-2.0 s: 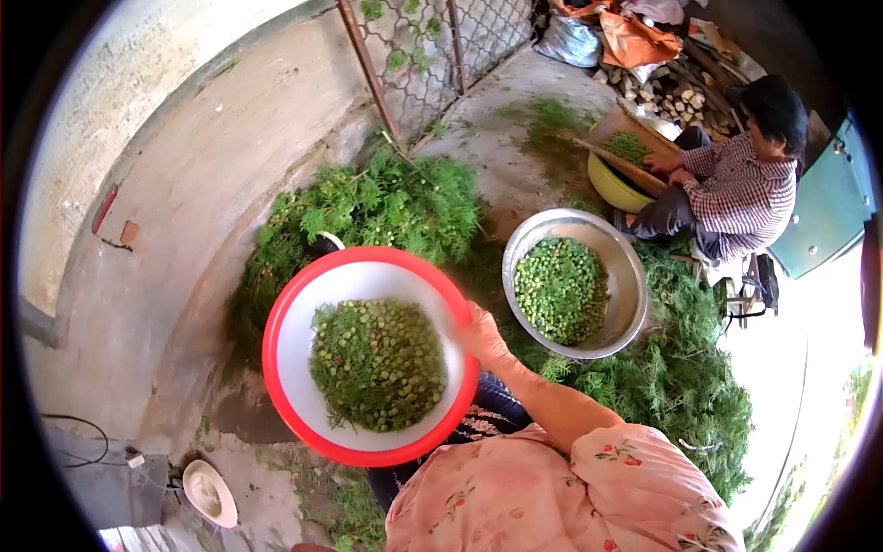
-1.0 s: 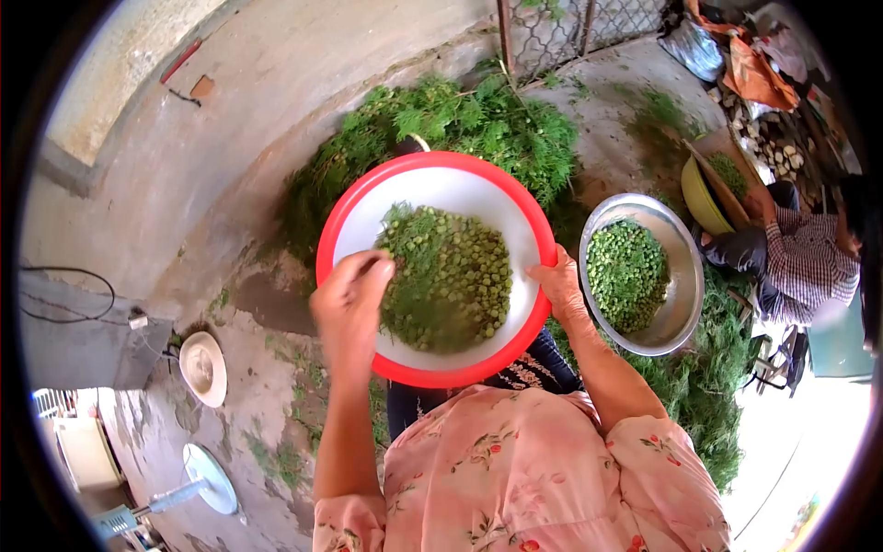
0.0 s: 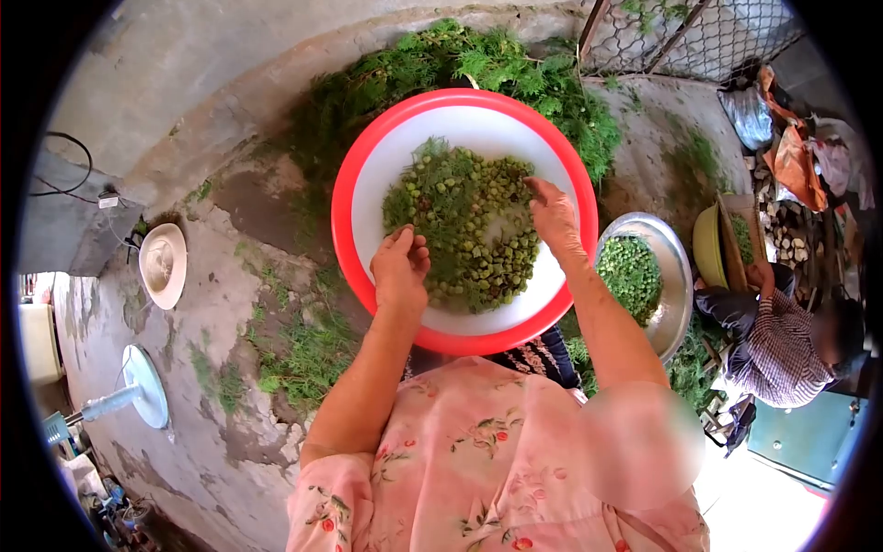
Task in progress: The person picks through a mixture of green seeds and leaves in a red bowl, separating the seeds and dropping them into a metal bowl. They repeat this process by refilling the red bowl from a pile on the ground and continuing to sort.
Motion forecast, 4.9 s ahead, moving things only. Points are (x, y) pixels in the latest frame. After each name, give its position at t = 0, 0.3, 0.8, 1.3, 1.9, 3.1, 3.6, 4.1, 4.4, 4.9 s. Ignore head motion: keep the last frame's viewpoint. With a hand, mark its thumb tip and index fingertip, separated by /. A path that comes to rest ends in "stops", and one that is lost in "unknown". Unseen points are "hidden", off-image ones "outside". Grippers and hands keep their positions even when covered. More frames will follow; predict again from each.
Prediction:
left hand: (406, 230)/(410, 227) (409, 233)/(413, 230) (410, 235)/(415, 233) (415, 236)/(419, 234) (417, 238)/(422, 235) stops
right hand: (528, 206)/(519, 183) (483, 253)/(467, 242) (504, 236)/(490, 224) (496, 248)/(484, 231) (486, 260)/(483, 239) (492, 261)/(492, 258) (486, 261)/(484, 256) (476, 289)/(479, 274) (478, 283)/(480, 267) (575, 304)/(573, 302)

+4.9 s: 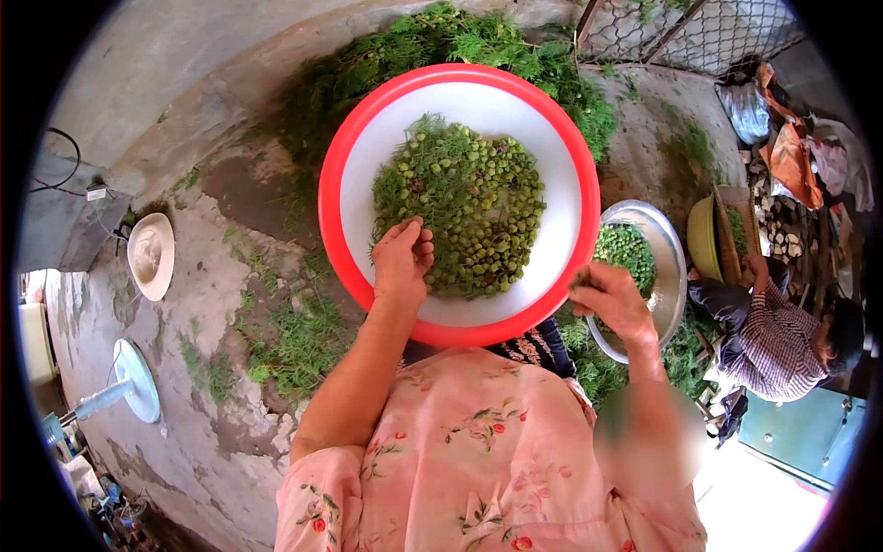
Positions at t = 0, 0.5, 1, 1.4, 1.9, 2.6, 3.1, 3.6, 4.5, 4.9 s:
right hand: (572, 291)/(570, 289) (509, 243)/(496, 235) (558, 251)/(556, 242) (610, 316)/(607, 307) (522, 233)/(503, 223) (535, 212)/(516, 197) (536, 245)/(521, 246) (521, 263)/(509, 256) (521, 247)/(518, 247) (512, 245)/(507, 246)

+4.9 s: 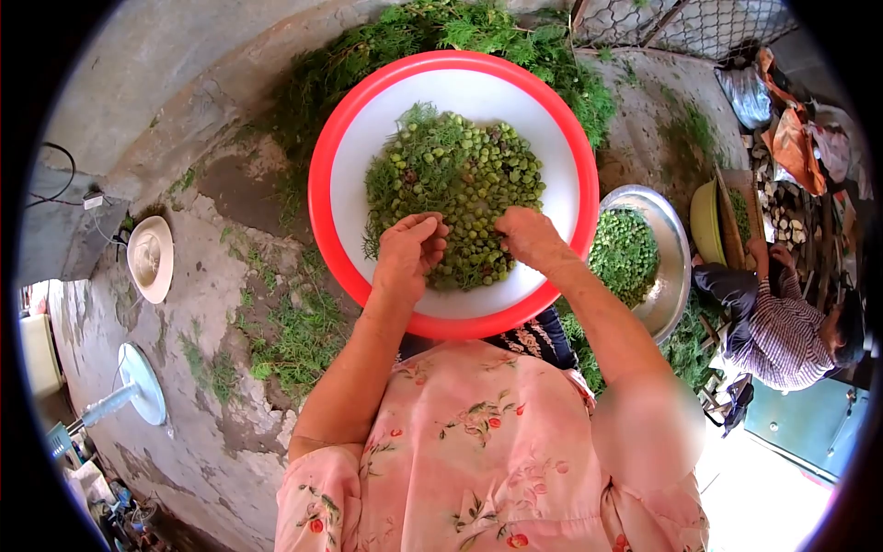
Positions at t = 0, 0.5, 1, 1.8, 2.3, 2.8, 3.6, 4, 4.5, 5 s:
red-rimmed white plastic bowl: (454, 195) (454, 195) (454, 195) (454, 195) (454, 195) (452, 185) (458, 175) (468, 195) (468, 194) (459, 200)
left hand: (430, 219)/(438, 216) (429, 219)/(436, 217) (431, 220)/(436, 217) (433, 223)/(438, 218) (436, 222)/(440, 215) (443, 219)/(443, 209) (370, 203)/(358, 160) (404, 186)/(401, 143) (427, 210)/(419, 176) (429, 215)/(420, 182)
right hand: (510, 234)/(505, 235) (496, 244)/(494, 242) (496, 245)/(497, 240) (489, 244)/(486, 239) (583, 288)/(580, 284) (554, 231)/(581, 190) (562, 218)/(599, 199) (573, 260)/(617, 222) (575, 269)/(619, 232) (552, 270)/(576, 239)

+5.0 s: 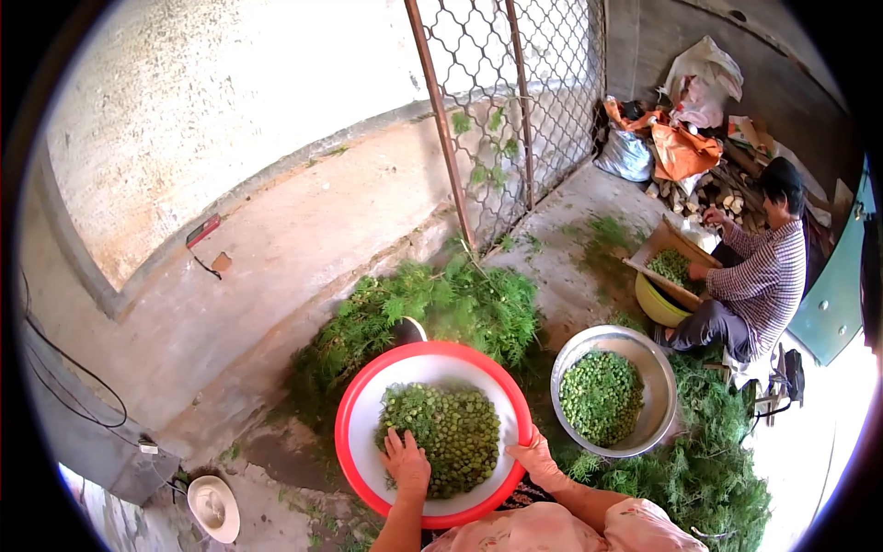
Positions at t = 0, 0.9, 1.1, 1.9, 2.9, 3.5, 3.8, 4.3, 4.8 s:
left hand: (421, 450)/(406, 433) (430, 453)/(427, 434) stops
right hand: (505, 448)/(514, 421) (502, 421)/(515, 394) (504, 423)/(512, 399) stops

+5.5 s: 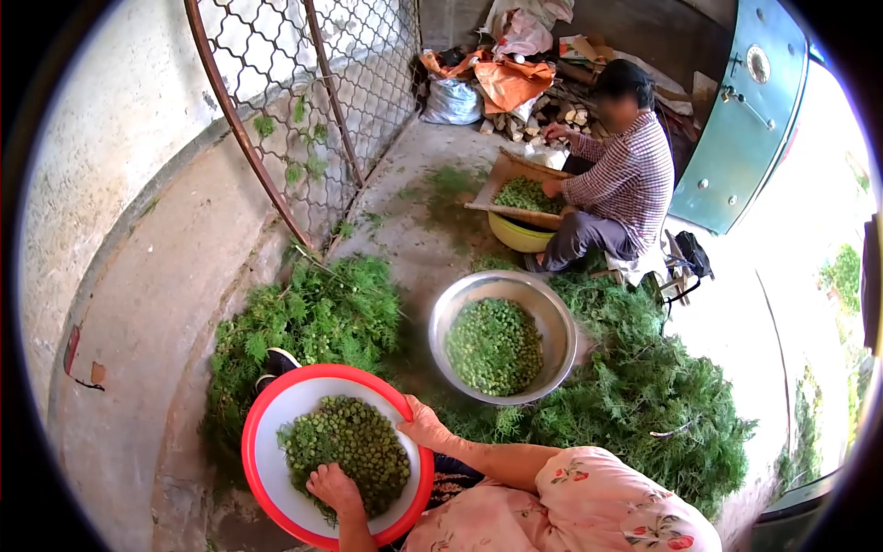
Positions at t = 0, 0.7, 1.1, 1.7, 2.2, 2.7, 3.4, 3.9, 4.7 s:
left hand: (336, 474)/(338, 472) (345, 471)/(343, 472) (341, 473)/(343, 479) (339, 470)/(339, 471) (353, 472)/(351, 469) (359, 465)/(364, 466) (352, 461)/(350, 465) (325, 460)/(330, 460) (339, 462)/(341, 457)
right hand: (396, 425)/(397, 398) (401, 423)/(404, 396) (408, 422)/(408, 397) (421, 419)/(421, 398) (379, 451)/(356, 438) (370, 467)/(363, 465) (360, 460)/(350, 448) (347, 452)/(337, 434) (348, 476)/(329, 457)

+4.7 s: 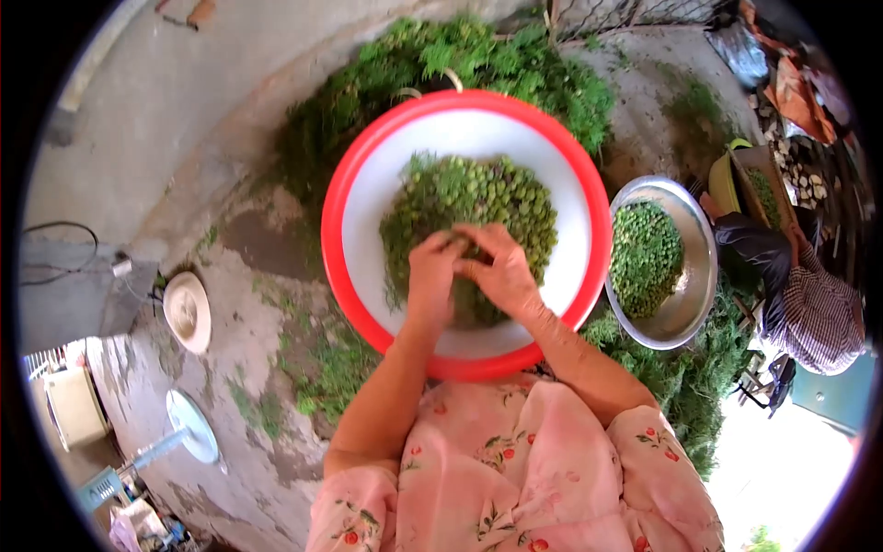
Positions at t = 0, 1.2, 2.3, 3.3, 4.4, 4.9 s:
left hand: (461, 242)/(468, 238) (437, 234)/(457, 246) (467, 244)/(470, 249) (410, 264)/(417, 262) (411, 272)/(417, 266) (413, 273)/(418, 267)
right hand: (461, 268)/(460, 229) (448, 300)/(439, 278) (618, 282)/(625, 266) (500, 334)/(501, 329) (500, 253)/(484, 242) (519, 262)/(505, 260)

